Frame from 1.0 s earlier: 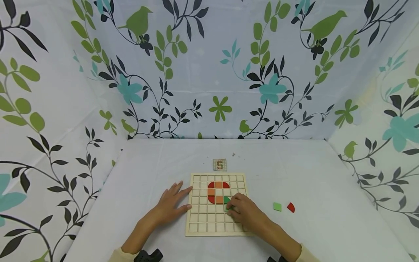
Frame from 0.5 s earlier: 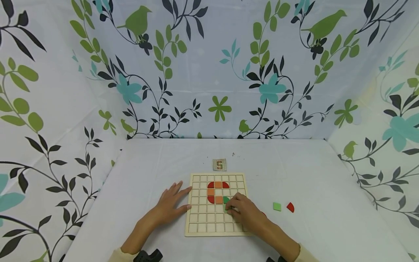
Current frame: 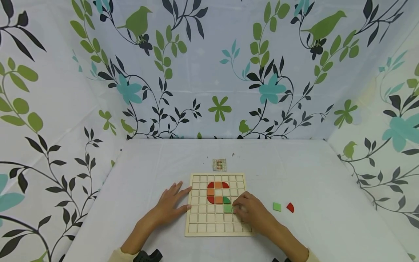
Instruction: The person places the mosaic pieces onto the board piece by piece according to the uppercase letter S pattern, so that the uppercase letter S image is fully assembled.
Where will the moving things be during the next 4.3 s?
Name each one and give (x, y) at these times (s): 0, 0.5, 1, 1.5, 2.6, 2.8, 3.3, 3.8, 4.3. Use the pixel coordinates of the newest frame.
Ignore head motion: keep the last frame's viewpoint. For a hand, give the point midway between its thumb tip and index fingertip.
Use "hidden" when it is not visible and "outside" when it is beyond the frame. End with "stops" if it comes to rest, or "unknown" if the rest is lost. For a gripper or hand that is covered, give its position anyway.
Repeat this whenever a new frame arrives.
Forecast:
red quarter-circle tile: (290, 207) (290, 207) (292, 211) (278, 210) (227, 216) stops
light green square tile: (277, 207) (277, 207) (277, 207) (277, 207) (277, 207) (277, 207) (277, 207) (275, 206) (268, 204)
right hand: (230, 208) (278, 205) (284, 213) (272, 212) (224, 219) (225, 219) (233, 213) (270, 208) (263, 204)

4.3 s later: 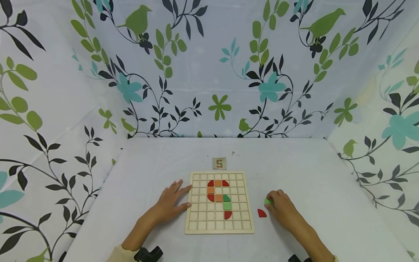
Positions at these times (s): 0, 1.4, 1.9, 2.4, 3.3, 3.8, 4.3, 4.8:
light green square tile: (268, 202) (219, 213) stops
right hand: (263, 203) (213, 216) (214, 218) (241, 210) (253, 213) (250, 214) (255, 215) (254, 215)

